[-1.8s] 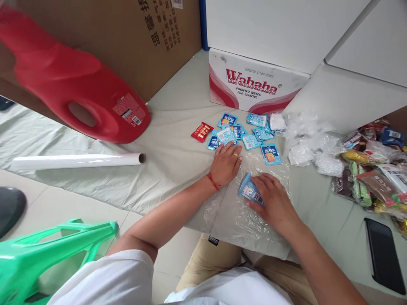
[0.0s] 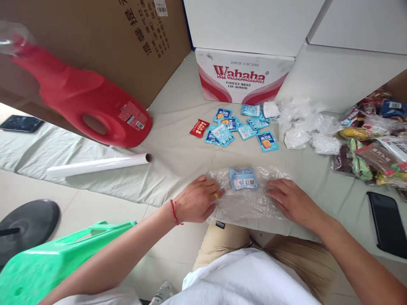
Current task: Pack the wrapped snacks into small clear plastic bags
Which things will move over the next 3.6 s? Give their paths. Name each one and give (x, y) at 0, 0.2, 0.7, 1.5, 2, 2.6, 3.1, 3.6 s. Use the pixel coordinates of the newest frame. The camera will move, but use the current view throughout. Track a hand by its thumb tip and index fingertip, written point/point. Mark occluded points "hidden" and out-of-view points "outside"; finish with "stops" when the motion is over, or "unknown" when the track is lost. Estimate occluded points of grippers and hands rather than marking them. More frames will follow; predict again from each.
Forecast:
light blue snack packet: (243, 179) (243, 179) (246, 178) (243, 178) (237, 177) (249, 176) (247, 176) (254, 175)
clear plastic film sheet: (248, 193) (251, 194) (249, 187) (243, 178) (242, 179) (252, 177) stops
left hand: (218, 202)/(222, 196) (221, 200)/(224, 194) (234, 190)/(244, 188) (223, 183)/(225, 182) (217, 174)/(216, 171) (241, 173)/(247, 172) (246, 178)/(236, 172) (261, 202)/(265, 189)
right hand: (277, 197)/(266, 196) (271, 220)/(264, 211) (269, 188)/(263, 190) (254, 160)/(252, 163) (251, 175)/(244, 168) (253, 179)/(248, 162) (264, 175)/(268, 176) unknown

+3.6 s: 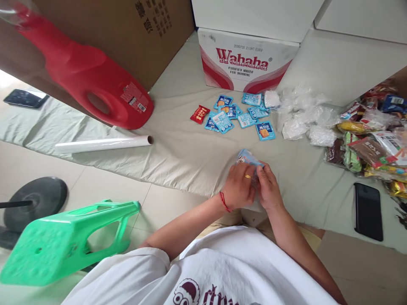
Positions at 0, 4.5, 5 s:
light blue snack packet: (249, 162) (390, 97) (374, 109)
clear plastic film sheet: (249, 162) (389, 96) (374, 109)
left hand: (253, 186)/(258, 174) (264, 152)/(262, 151) (259, 145)/(260, 145)

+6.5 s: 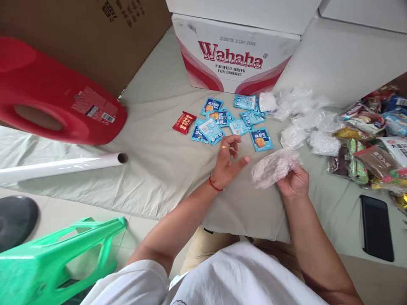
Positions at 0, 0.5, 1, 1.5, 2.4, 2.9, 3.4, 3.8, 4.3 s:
clear plastic film sheet: (273, 168) (272, 169) (268, 169) (258, 171) (259, 173) (274, 177) (272, 174) (262, 173) (259, 172)
left hand: (252, 158)/(241, 141) (256, 159)/(253, 165) (262, 162)/(256, 167) (250, 151)/(244, 158) (250, 151)/(245, 159) (241, 145)/(237, 153) (238, 146)/(237, 150) (246, 147)/(241, 153) (238, 139)/(238, 150)
right hand: (288, 160)/(288, 158) (286, 159)/(286, 162) (279, 164)/(280, 158) unknown

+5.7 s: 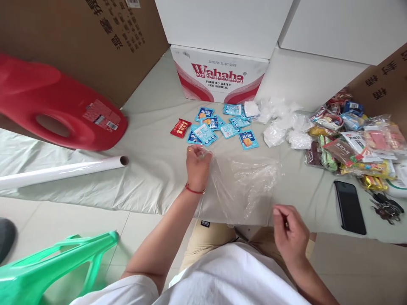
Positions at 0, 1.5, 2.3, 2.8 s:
left hand: (209, 152)/(201, 148) (225, 187)/(226, 170) (227, 160)/(230, 150) (183, 124)/(176, 122)
right hand: (274, 214)/(270, 210) (251, 178)/(252, 161) (252, 216)/(253, 195) (299, 190)/(298, 184)

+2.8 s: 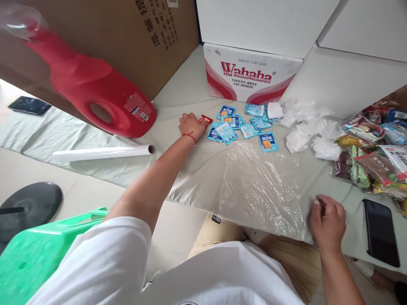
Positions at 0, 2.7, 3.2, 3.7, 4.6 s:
clear plastic film sheet: (264, 190) (264, 190) (264, 190) (273, 185) (297, 175)
red snack packet: (204, 121) (216, 99) (232, 106) (198, 81) (233, 163)
blue biscuit packets: (227, 114) (227, 114) (228, 117) (207, 105) (232, 175)
left hand: (205, 120)/(198, 118) (221, 104)/(218, 103) (235, 116)/(234, 107) (212, 88)/(197, 86) (230, 172)/(233, 172)
right hand: (320, 202)/(319, 196) (314, 202)/(312, 200) (314, 202)/(313, 201) unknown

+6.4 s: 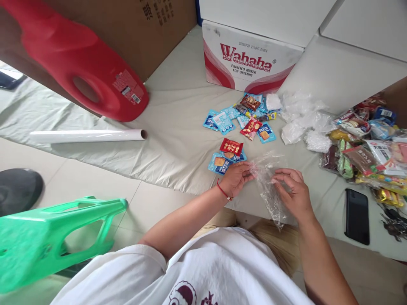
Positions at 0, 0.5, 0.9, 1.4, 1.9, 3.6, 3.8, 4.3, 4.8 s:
clear plastic film sheet: (270, 185) (273, 180) (273, 178) (277, 174) (266, 175) (269, 172) (267, 173) (273, 174) (268, 178)
blue biscuit packets: (224, 163) (224, 163) (224, 163) (224, 163) (224, 163) (224, 163) (224, 163) (224, 163) (241, 157)
left hand: (253, 166)/(250, 165) (269, 169)/(263, 156) (248, 154)/(246, 153) (247, 142)/(245, 146) (247, 150)/(250, 139) (253, 141)/(244, 143) (251, 137)/(244, 138) (243, 146)/(241, 147) (238, 149)/(235, 145)
right hand: (274, 181)/(271, 179) (253, 192)/(252, 197) (253, 205)/(253, 211) (271, 211)/(267, 200) (242, 210)/(236, 195) (252, 209)/(250, 191) (252, 212)/(251, 194) (261, 215)/(256, 205) (239, 203)/(233, 190)

